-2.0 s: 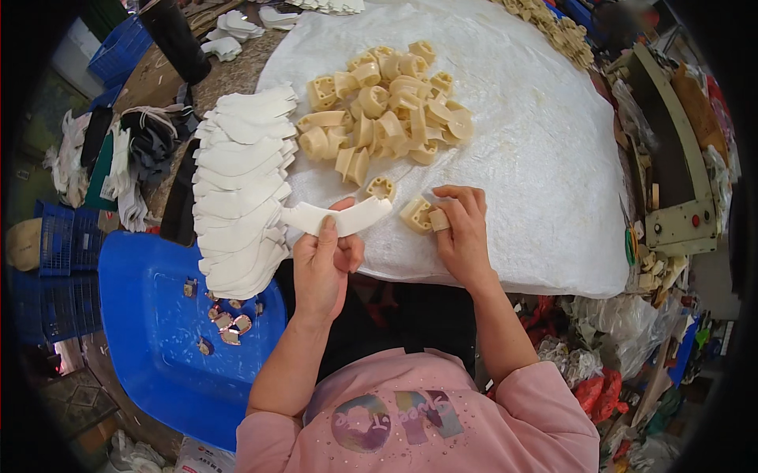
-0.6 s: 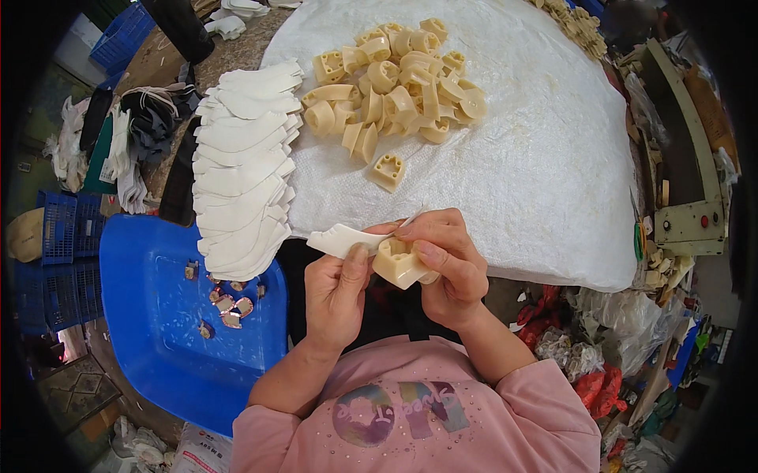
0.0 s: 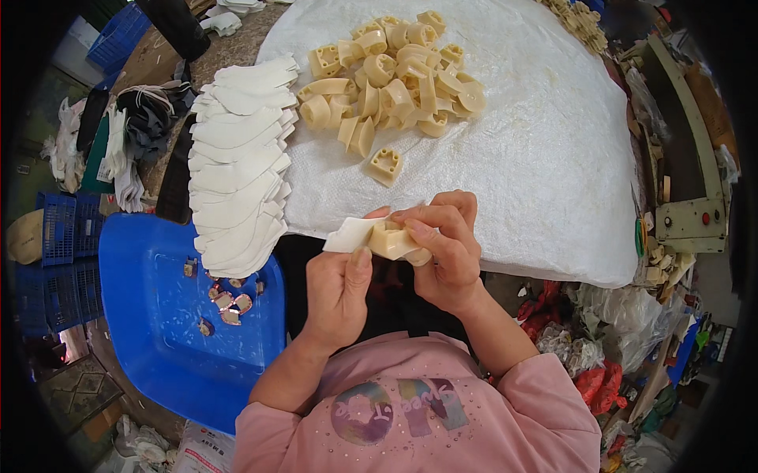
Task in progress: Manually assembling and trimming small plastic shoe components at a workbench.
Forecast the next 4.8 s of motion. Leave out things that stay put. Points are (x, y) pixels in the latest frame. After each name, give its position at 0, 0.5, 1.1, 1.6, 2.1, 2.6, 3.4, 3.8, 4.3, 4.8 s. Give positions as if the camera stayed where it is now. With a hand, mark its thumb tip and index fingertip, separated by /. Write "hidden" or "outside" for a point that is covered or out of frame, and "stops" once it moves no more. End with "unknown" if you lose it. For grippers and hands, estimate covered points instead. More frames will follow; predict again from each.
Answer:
beige plastic shoe heel: (391, 240) (385, 240) (394, 261) (389, 252) (379, 264) (390, 257) (384, 274) (387, 258) (399, 267) (390, 267)
white-backed metallic pink strip: (355, 234) (370, 245) (388, 256) (376, 244) (400, 237) (401, 252) (380, 277) (383, 257) (388, 261) (377, 271)
left hand: (355, 241)/(374, 217) (365, 249)/(366, 233) (388, 258)/(383, 247) (383, 262)/(380, 263) (374, 275)/(373, 275) (384, 273)/(388, 270) (382, 279)/(376, 285) (381, 253)/(366, 246) (392, 262)/(376, 256) (374, 276)/(378, 218)
right hand: (402, 243)/(409, 228) (411, 262)/(401, 256) (409, 266)/(399, 257) (399, 264)/(396, 257) (421, 247)/(408, 233) (421, 260)/(398, 247) (390, 269)/(378, 239) (397, 251)/(388, 234) (395, 264)/(397, 254) (395, 284)/(394, 245)

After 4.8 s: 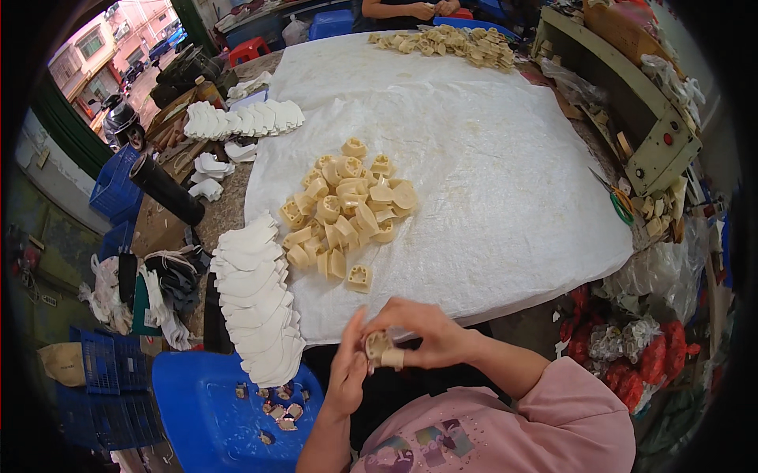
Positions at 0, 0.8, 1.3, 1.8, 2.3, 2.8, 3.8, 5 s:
beige plastic shoe heel: (378, 346) (378, 353) (372, 347) (381, 348) (354, 339) (360, 335) (386, 345) (374, 338)
white-backed metallic pink strip: (370, 352) (370, 354) (362, 345) (372, 348) (339, 334) (347, 331) (382, 353) (377, 325)
left hand: (369, 356)/(362, 316) (360, 357)/(357, 317) (362, 342)/(346, 313) (383, 355)/(366, 318) (322, 345)/(329, 305) (325, 343)/(325, 302) (384, 350)/(368, 323) (377, 336)/(352, 327)
right hand: (385, 357)/(371, 331) (369, 357)/(362, 353) (376, 348)/(351, 334) (372, 328)/(359, 331) (385, 325)/(377, 308) (380, 333)/(374, 315) (375, 330)/(380, 330) (378, 332)/(363, 317)

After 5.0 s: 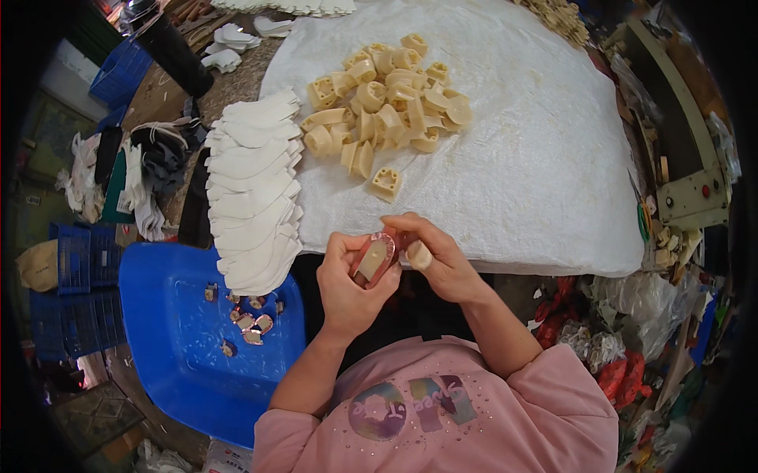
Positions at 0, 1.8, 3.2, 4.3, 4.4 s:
beige plastic shoe heel: (374, 259) (281, 327) stops
white-backed metallic pink strip: (381, 246) (281, 327) stops
beige plastic shoe heel: (385, 183) (383, 193) (395, 266) (384, 254) (385, 253)
white-backed metallic pink strip: hidden (285, 220) (352, 248) (370, 260) (372, 260)
left hand: (394, 259)/(368, 241) (294, 225)/(306, 196) (346, 254)/(377, 233) (362, 266)/(366, 248) (364, 266)/(368, 248)
right hand: (399, 254)/(384, 232) (359, 208)/(338, 203) (399, 260)/(397, 249) (408, 268)/(396, 260) (408, 267)/(396, 259)

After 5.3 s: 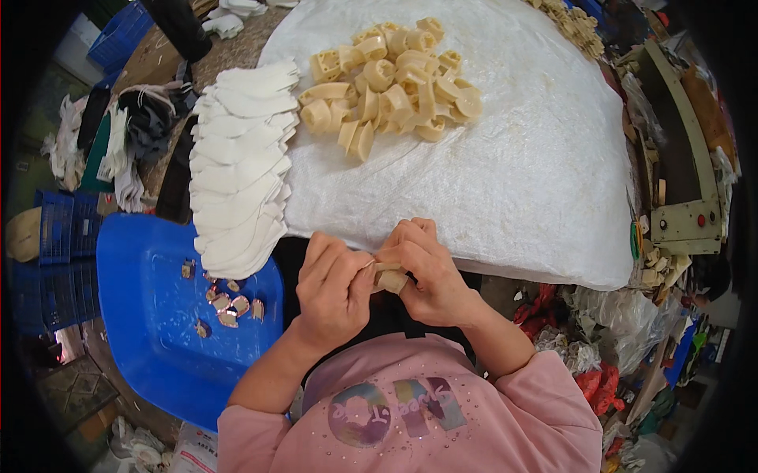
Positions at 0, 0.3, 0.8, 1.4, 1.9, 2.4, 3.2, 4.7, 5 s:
beige plastic shoe heel: (386, 271) (389, 269) (374, 268) (389, 264) (390, 287) (389, 261) (395, 261) (393, 254) (392, 250)
white-backed metallic pink strip: (375, 263) (375, 271) (391, 243) (394, 259) (394, 278) (367, 257) (397, 268) (379, 259) (377, 254)
left hand: (372, 257)/(366, 261) (383, 270)/(371, 266) (368, 278)/(364, 276) (382, 278)/(382, 275) (384, 287)/(374, 296) (375, 258)/(366, 250) (388, 268)/(381, 258) (386, 274)/(382, 268) (381, 274)/(375, 264)
right hand: (393, 276)/(378, 268) (392, 276)/(382, 266) (413, 256)/(404, 242) (412, 267)/(395, 261) (397, 284)/(383, 250) (401, 254)/(389, 233) (408, 256)/(393, 229) (393, 263)/(391, 217) (394, 254)/(393, 213)

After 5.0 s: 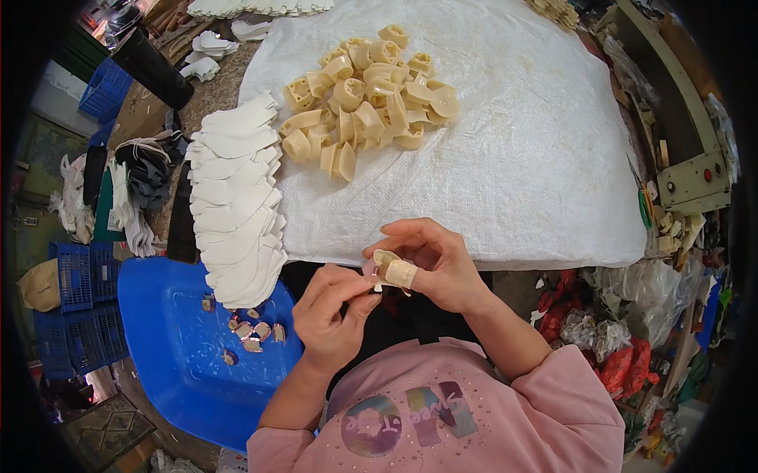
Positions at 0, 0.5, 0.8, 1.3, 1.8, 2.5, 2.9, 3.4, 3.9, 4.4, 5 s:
beige plastic shoe heel: (386, 265) (383, 269) (393, 261) (378, 286) (390, 298) (377, 280) (369, 274) (375, 269) (390, 278) (390, 272) (396, 279)
white-backed metallic pink strip: (372, 271) (369, 276) (378, 270) (366, 290) (387, 312) (372, 277) (357, 268) (371, 288) (385, 297) (396, 255) (401, 289)
left hand: (378, 289)/(370, 280) (382, 291)/(377, 291) (373, 307)/(359, 267) (367, 276)/(380, 241) (358, 293)/(368, 238) (369, 278)/(361, 235) (311, 279)/(350, 218) (394, 291)/(371, 246) (395, 286)/(381, 253) (403, 272)/(381, 243) (403, 272)/(397, 242)
right hand: (388, 268)/(383, 228) (385, 275)/(381, 235) (394, 276)/(388, 239) (377, 304)/(374, 251) (377, 275)/(366, 276) (388, 288)/(365, 261) (399, 263)/(382, 237) (393, 255)/(385, 254) (396, 255)/(389, 256) (411, 251)/(384, 253) (406, 262)/(390, 242)

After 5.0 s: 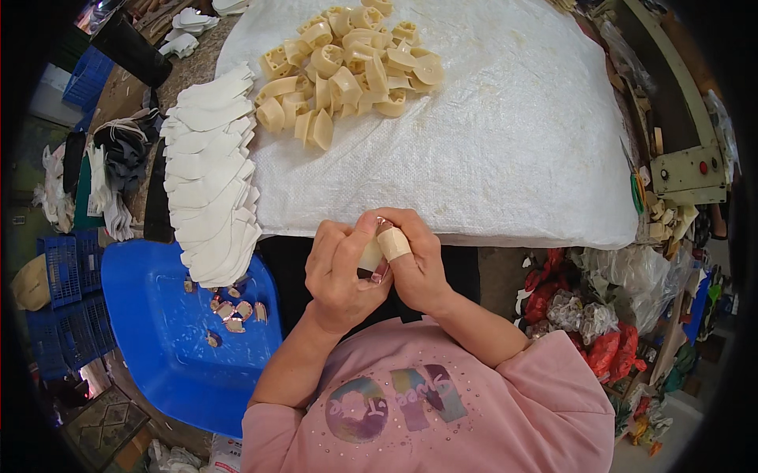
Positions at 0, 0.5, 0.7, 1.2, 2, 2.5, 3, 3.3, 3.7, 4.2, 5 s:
beige plastic shoe heel: (374, 252) (400, 207) (403, 203) (407, 199) (415, 211) (363, 241) (369, 241) (367, 243) (362, 251) (365, 266) (353, 265)
white-backed metallic pink strip: (379, 263) (393, 201) (410, 192) (407, 185) (407, 203) (348, 237) (354, 238) (354, 238) (350, 242) (363, 253) (350, 256)
green and yellow handled scissors: (635, 184) (635, 184) (635, 184) (633, 172) (623, 200) (446, 245) (446, 245) (442, 247) (442, 243) (451, 250) (513, 244)
left hand: (382, 245)/(374, 212) (400, 213)/(402, 176) (378, 185)/(412, 164) (388, 189)/(405, 166) (408, 215)/(408, 183) (363, 261)/(359, 202) (376, 259)/(365, 210) (371, 252)/(364, 211) (347, 253)/(371, 212) (343, 257)/(391, 230) (350, 254)/(366, 227)
right hand: (385, 234)/(367, 213) (550, 187)/(551, 167) (622, 190)/(628, 177) (635, 193)/(639, 182) (609, 189)/(632, 171) (450, 273)/(458, 219) (447, 274)/(459, 223) (444, 272)/(454, 227) (447, 262)/(454, 215) (452, 268)/(459, 223) (496, 264)/(521, 220)

